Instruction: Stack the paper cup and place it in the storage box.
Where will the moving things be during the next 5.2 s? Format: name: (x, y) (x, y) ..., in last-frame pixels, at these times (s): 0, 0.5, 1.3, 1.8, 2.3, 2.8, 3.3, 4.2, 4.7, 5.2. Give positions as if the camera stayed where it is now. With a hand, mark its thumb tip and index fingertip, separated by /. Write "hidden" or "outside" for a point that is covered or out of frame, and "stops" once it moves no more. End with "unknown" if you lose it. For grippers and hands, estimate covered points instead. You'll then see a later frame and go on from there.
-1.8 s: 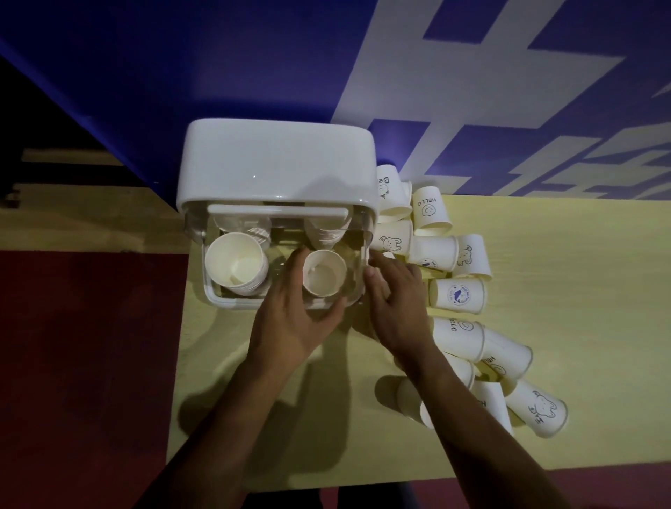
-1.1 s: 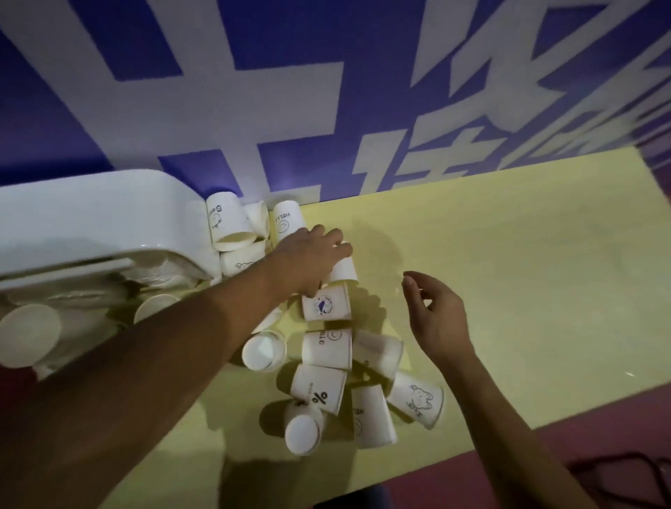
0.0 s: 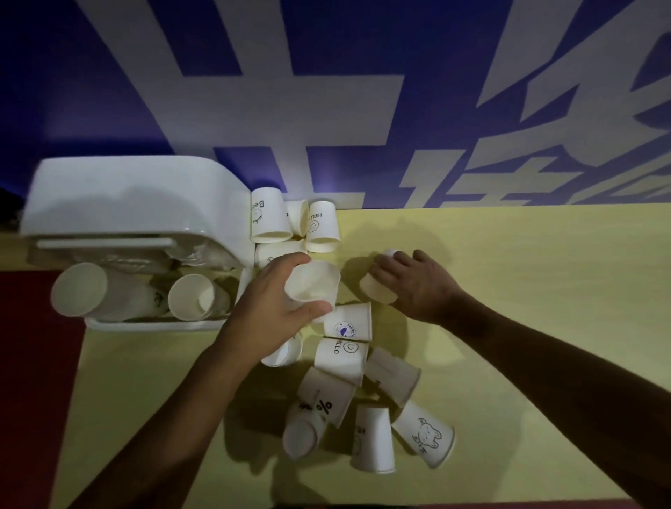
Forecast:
white paper cup with small print: (312, 284) (219, 319) (121, 346) (119, 336) (169, 297) (205, 295) stops
white paper cup with bear drawing: (382, 281) (310, 294) (192, 292) (198, 296) hidden hidden hidden hidden hidden hidden
white HELLO smiley paper cup: (322, 225) (322, 225) (322, 225) (322, 225) (322, 225) (322, 225) (322, 225) (371, 245) (369, 245) (388, 247)
white paper cup with cartoon and lettering: (269, 214) (269, 214) (269, 214) (269, 214) (269, 214) (269, 214) (269, 214) (286, 208) (297, 218) (329, 239)
left hand: (326, 302)/(308, 258) (230, 353)/(207, 291) (117, 378)/(99, 324) (115, 365)/(90, 314) (166, 324)/(142, 273) (200, 319)/(180, 274) (209, 333)/(191, 282) (269, 226)/(293, 209) (269, 249)/(299, 210) (345, 259)/(326, 207)
right hand: (395, 305)/(376, 268) (285, 322)/(311, 270) (156, 319)/(188, 275) (177, 311)/(204, 277) (180, 291)/(164, 277) (215, 292)/(215, 274) (321, 266)/(326, 256) (379, 244)/(400, 226) (356, 266)/(377, 223) (370, 266)/(399, 224)

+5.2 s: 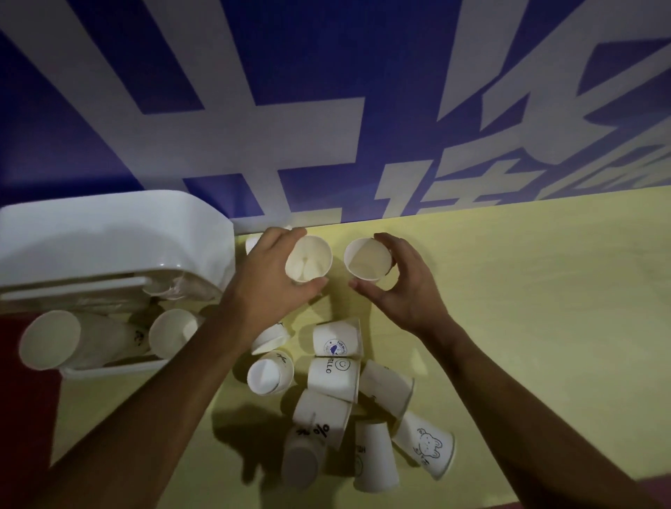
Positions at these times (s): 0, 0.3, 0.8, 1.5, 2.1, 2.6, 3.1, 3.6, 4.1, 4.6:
white HELLO smiley paper cup: (368, 260) (318, 293) (126, 346) (147, 343) hidden hidden hidden hidden hidden hidden
white paper cup with cartoon and lettering: (308, 259) (243, 301) (48, 406) (61, 406) (149, 339) (173, 333) stops
white paper cup with percent sign: (255, 244) (255, 244) (255, 244) (255, 244) (255, 244) (255, 244) (255, 244) (255, 244) (264, 243) (285, 278)
white paper cup with bear drawing: (266, 280) (266, 280) (266, 280) (266, 280) (266, 280) (266, 280) (266, 280) (286, 271) (269, 285) (222, 324)
left hand: (326, 277)/(302, 227) (271, 321)/(239, 262) (82, 432)/(64, 367) (94, 429)/(69, 371) (167, 360)/(144, 307) (192, 353)/(159, 310) (276, 312)/(278, 266) (299, 287)/(279, 252) (293, 304)/(257, 268) (245, 358)/(210, 295)
right hand: (352, 281)/(377, 237) (307, 316)/(334, 260) (125, 367)/(155, 310) (140, 369)/(174, 312) (175, 334)/(171, 314) (194, 331)/(187, 309) (322, 272)/(320, 266) (315, 249)/(313, 219) (282, 271)/(286, 226) (282, 299)/(318, 245)

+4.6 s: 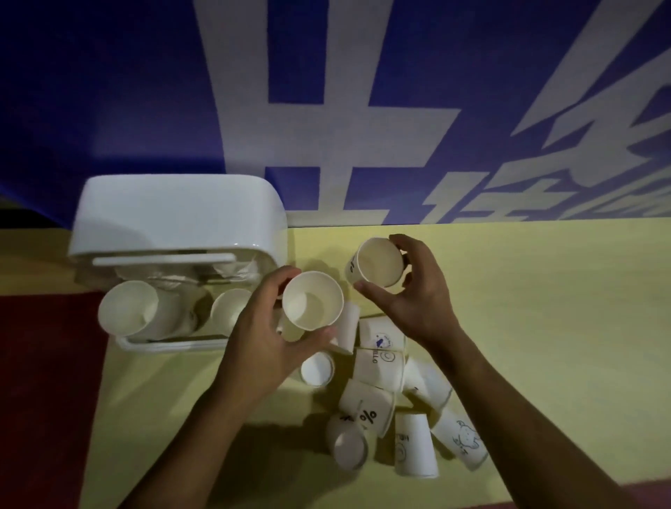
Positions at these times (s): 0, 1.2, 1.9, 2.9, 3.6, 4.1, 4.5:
white paper cup with percent sign: (375, 263) (220, 314) hidden hidden hidden hidden hidden
white paper cup with bear drawing: (312, 301) (158, 349) (232, 313) (235, 308) stops
white paper cup with cartoon and lettering: (345, 326) (345, 326) (345, 326) (349, 329) (342, 328) (326, 344) (224, 367)
white paper cup with blue logo: (382, 334) (382, 334) (382, 334) (382, 334) (382, 334) (394, 315) (313, 337)
left hand: (336, 333)/(302, 274) (169, 380)/(143, 319) (244, 336)/(218, 288) (356, 360)/(332, 321) (365, 346)/(327, 300) (355, 363)/(312, 307) (253, 392)/(212, 335)
right hand: (358, 285)/(390, 239) (219, 325)/(244, 287) (250, 309)/(247, 292) (449, 387)/(435, 377) (395, 349)/(398, 296) (399, 327)/(412, 286) (308, 351)/(329, 294)

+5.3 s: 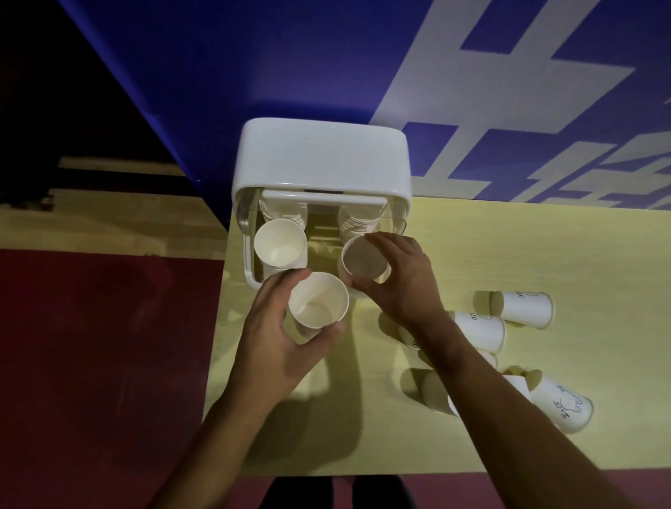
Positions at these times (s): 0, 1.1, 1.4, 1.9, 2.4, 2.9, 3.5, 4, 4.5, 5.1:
white paper cup with cartoon and lettering: (318, 301) (365, 257) (367, 257) (366, 259) (366, 259) (366, 259) (366, 259) (366, 259) (366, 259) hidden
white NICE bear paper cup: (563, 404) (563, 404) (563, 404) (563, 404) (563, 404) (568, 394) (627, 432) (631, 436) (603, 364) (378, 247)
white HELLO smiley paper cup: (517, 386) (517, 386) (517, 386) (517, 386) (522, 402) (508, 401) (535, 429) (551, 425) (519, 375) (322, 300)
left hand: (338, 323)/(311, 271) (381, 281)/(354, 232) (390, 281)/(364, 232) (544, 444)/(557, 408) (505, 411)/(537, 404) (480, 395)/(524, 395) (540, 450)/(540, 391) (559, 448)/(556, 392) (542, 388)/(497, 331) (343, 326)/(307, 273)
right hand: (346, 277)/(367, 237) (386, 258)/(378, 242) (390, 257)/(387, 240) (604, 364)/(581, 352) (574, 443)/(592, 399) (552, 421)/(583, 384) (603, 441)/(616, 396) (596, 442)/(625, 407) (564, 378)/(602, 329) (356, 274)/(390, 222)

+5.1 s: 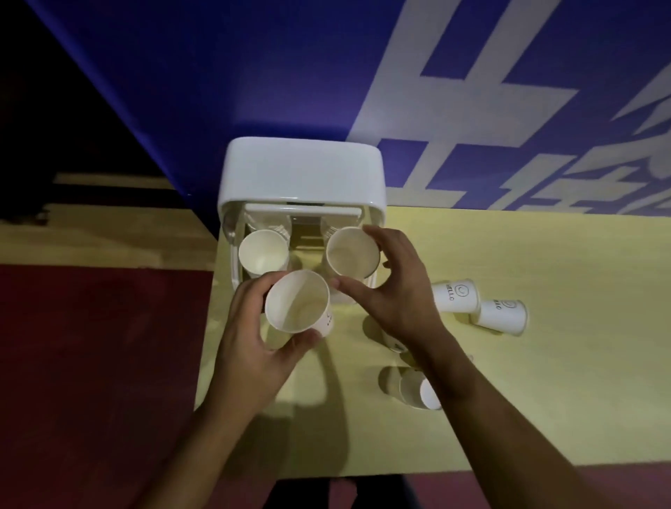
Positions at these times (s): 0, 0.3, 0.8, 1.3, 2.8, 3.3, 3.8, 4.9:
white HELLO smiley paper cup: (300, 303) (295, 297) (350, 246) (347, 263) (341, 260) stops
white paper cup with percent sign: (459, 365) (459, 365) (459, 365) (459, 365) (466, 331) (465, 331) (483, 369) (469, 317)
white paper cup with black mark: (421, 390) (421, 390) (421, 390) (421, 390) (407, 396) (411, 380) (402, 376) (369, 337)
left hand: (318, 327)/(286, 279) (313, 317)/(283, 271) (372, 271)/(335, 219) (360, 280)/(335, 241) (419, 419)/(417, 379) (425, 405)/(405, 399) (420, 409)/(396, 392) (404, 358)/(361, 318)
right hand: (332, 279)/(364, 230) (328, 282)/(352, 240) (376, 239)/(375, 214) (358, 266)/(362, 244) (456, 370)/(488, 326) (468, 358)/(487, 328) (466, 386)/(491, 343) (451, 340)/(481, 296)

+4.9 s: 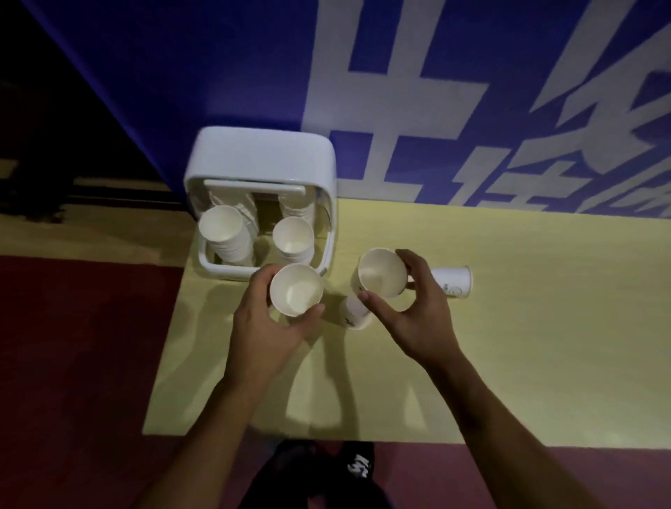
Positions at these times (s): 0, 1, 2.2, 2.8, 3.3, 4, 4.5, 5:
white HELLO smiley paper cup: (405, 270) (405, 270) (405, 270) (417, 269) (402, 236) (274, 246) (228, 255) (230, 233)
white HELLO smiley paper cup: (451, 281) (451, 281) (451, 281) (455, 274) (445, 272) (318, 200) (284, 222) (285, 225)
white paper cup with percent sign: (381, 274) (296, 229) hidden hidden hidden hidden hidden hidden
white paper cup with black mark: (296, 291) (250, 217) (294, 233) (294, 233) (294, 233) (294, 233) hidden hidden
left hand: (323, 308)/(287, 272) (269, 231)/(236, 192) (396, 278)/(392, 249) (425, 281)/(415, 252) (419, 253)/(391, 220) (293, 267)/(268, 226) (245, 271)/(225, 236) (247, 251)/(221, 212)
right hand: (362, 293)/(392, 256) (296, 231)/(317, 210) (441, 265)/(423, 273) (478, 262)/(457, 291) (454, 254)/(454, 277) (300, 223)/(333, 180) (267, 237)/(299, 208) (295, 222)/(311, 207)

